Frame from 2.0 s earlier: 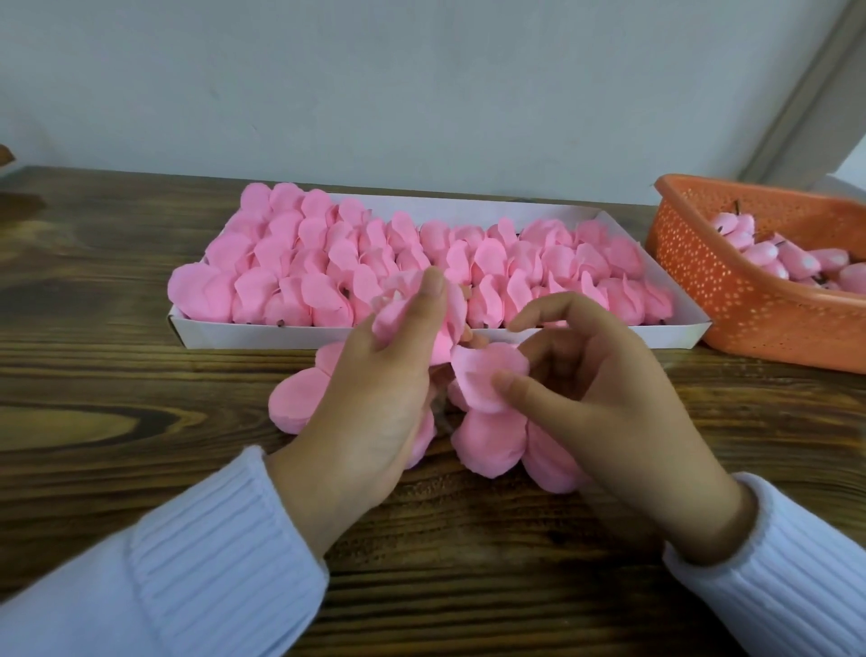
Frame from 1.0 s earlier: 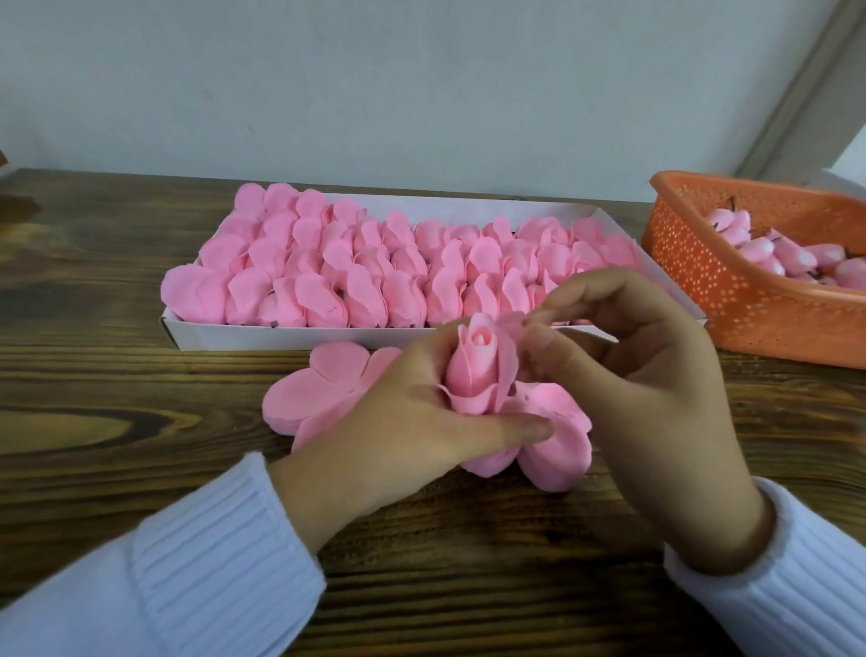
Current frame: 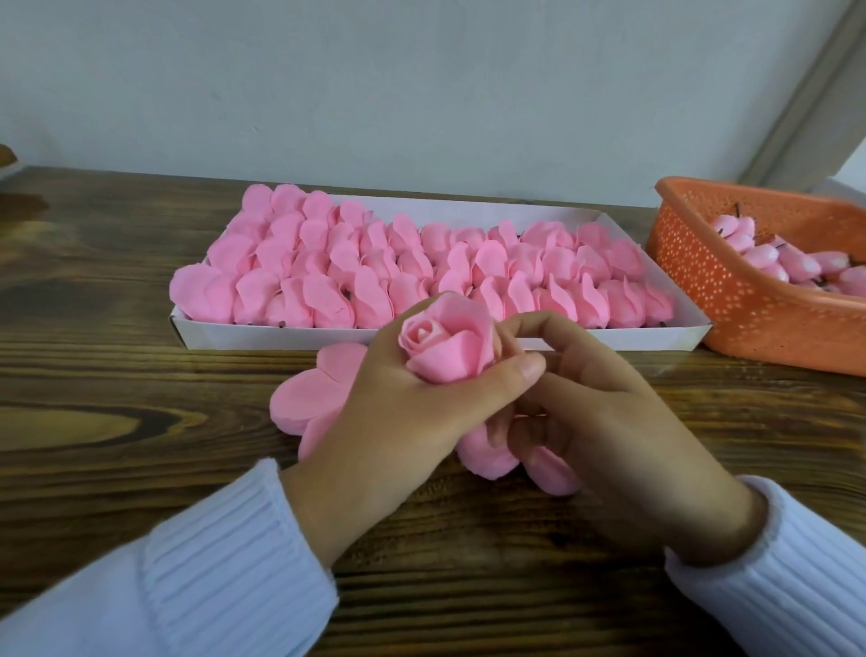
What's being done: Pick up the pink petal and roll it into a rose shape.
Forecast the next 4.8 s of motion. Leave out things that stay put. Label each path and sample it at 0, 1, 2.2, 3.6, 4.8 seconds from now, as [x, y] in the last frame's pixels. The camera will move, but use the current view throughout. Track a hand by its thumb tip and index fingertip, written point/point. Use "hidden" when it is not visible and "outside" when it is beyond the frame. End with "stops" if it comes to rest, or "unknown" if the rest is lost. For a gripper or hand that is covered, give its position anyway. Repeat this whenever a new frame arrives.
pink rose bud: [448, 339] [460, 344] [432, 345] [359, 320] [423, 349]
pink five-lobed petal sheet: [329, 390] [329, 390] [329, 390] [391, 393] [486, 376]
left hand: [540, 367]/[516, 369] [554, 364]/[562, 350] [543, 347]/[518, 399] [355, 233]/[355, 285] [484, 314]/[438, 367]
right hand: [487, 373]/[483, 350] [494, 361]/[465, 405] [490, 389]/[464, 380] [461, 393]/[442, 388] [477, 389]/[478, 378]

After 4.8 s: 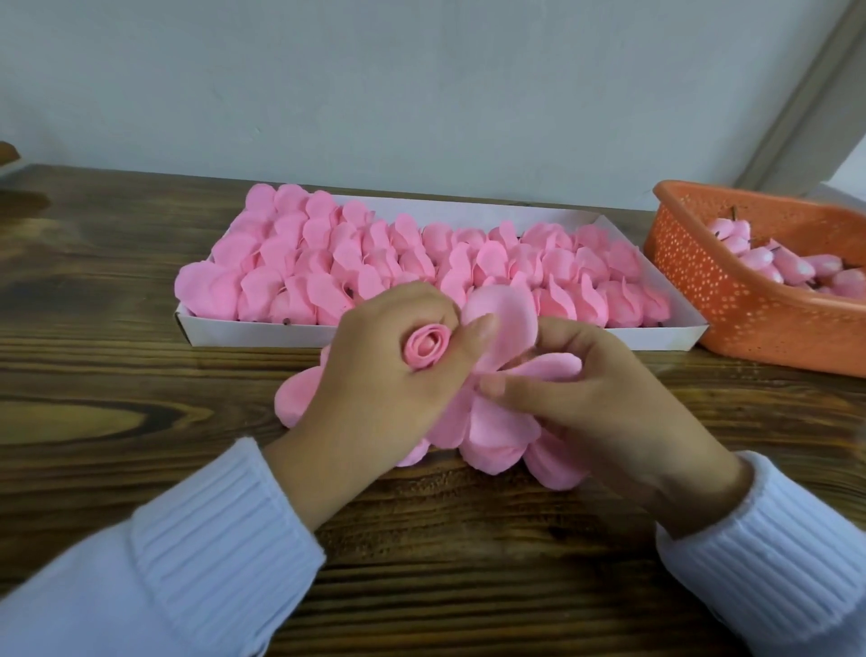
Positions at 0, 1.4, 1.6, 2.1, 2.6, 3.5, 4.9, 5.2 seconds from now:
pink rose bud: [428, 345] [444, 334] [446, 334] [451, 338] [473, 356] [443, 338] [467, 347] [436, 314]
pink five-lobed petal sheet: [490, 371] [506, 389] [505, 383] [507, 385] [500, 432] [497, 385] [514, 438] [493, 389]
left hand: [488, 311]/[442, 362] [488, 302]/[496, 218] [494, 310]/[471, 208] [503, 317]/[495, 243] [549, 411]/[540, 309] [513, 342]/[542, 296] [536, 353]/[577, 334] [514, 320]/[531, 280]
right hand: [481, 384]/[481, 374] [462, 381]/[465, 344] [458, 386]/[461, 333] [451, 391]/[453, 317] [478, 388]/[444, 363] [500, 343]/[498, 341] [491, 394]/[479, 292] [517, 341]/[484, 327]

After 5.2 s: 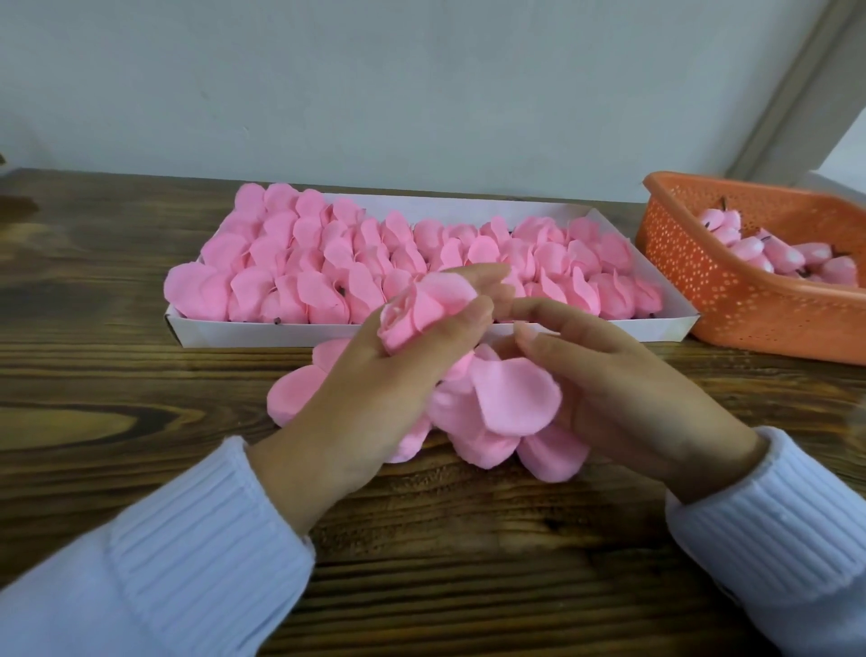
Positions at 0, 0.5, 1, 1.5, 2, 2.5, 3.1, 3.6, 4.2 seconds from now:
pink rose bud: [425, 310] [439, 330] [450, 342] [432, 327] [455, 332] [458, 352] [441, 337] [452, 347] [459, 335]
pink five-lobed petal sheet: [483, 383] [490, 377] [499, 381] [475, 381] [487, 407] [513, 427] [496, 336] [492, 332] [496, 337]
left hand: [501, 315]/[519, 274] [507, 324]/[525, 274] [517, 355]/[530, 300] [508, 311]/[511, 353] [557, 359]/[549, 346] [533, 374]/[545, 381] [526, 339]/[521, 400] [536, 357]/[543, 402] [566, 367]/[558, 346]
right hand: [507, 335]/[474, 322] [513, 324]/[520, 327] [524, 314]/[531, 325] [528, 343]/[536, 304] [479, 377]/[490, 311] [495, 389]/[459, 323] [514, 324]/[530, 309] [530, 321]/[539, 296] [470, 374]/[455, 331]

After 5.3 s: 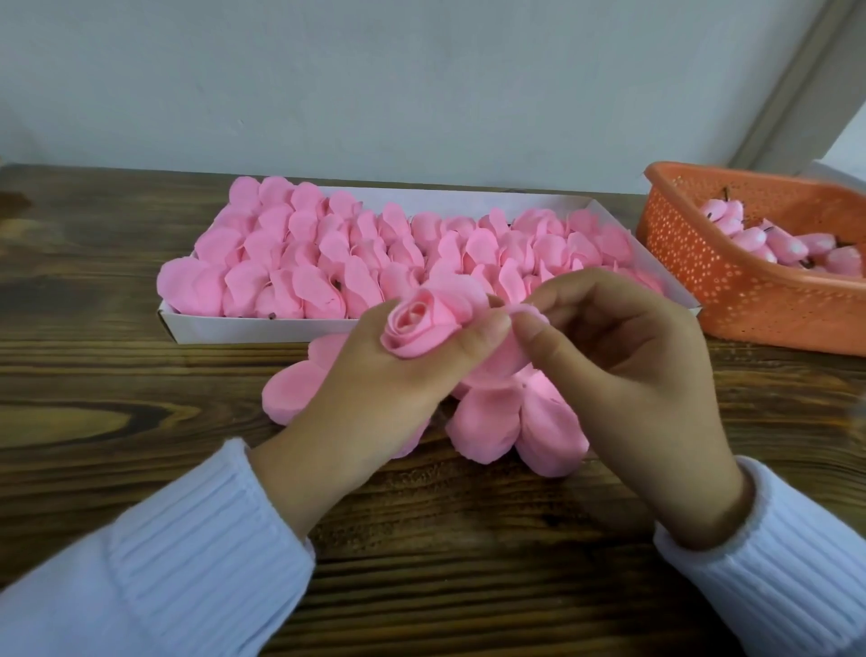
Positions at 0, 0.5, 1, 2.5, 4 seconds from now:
pink rose bud: [430, 317] [466, 340] [459, 356] [436, 335] [430, 158]
left hand: [530, 317]/[521, 316] [551, 410]/[529, 357] [522, 415]/[519, 356] [528, 349]/[541, 350] [366, 277]/[411, 294]
right hand: [516, 318]/[516, 318] [527, 319]/[522, 290] [473, 371]/[435, 335] [476, 352]/[447, 392] [421, 168]/[418, 160]

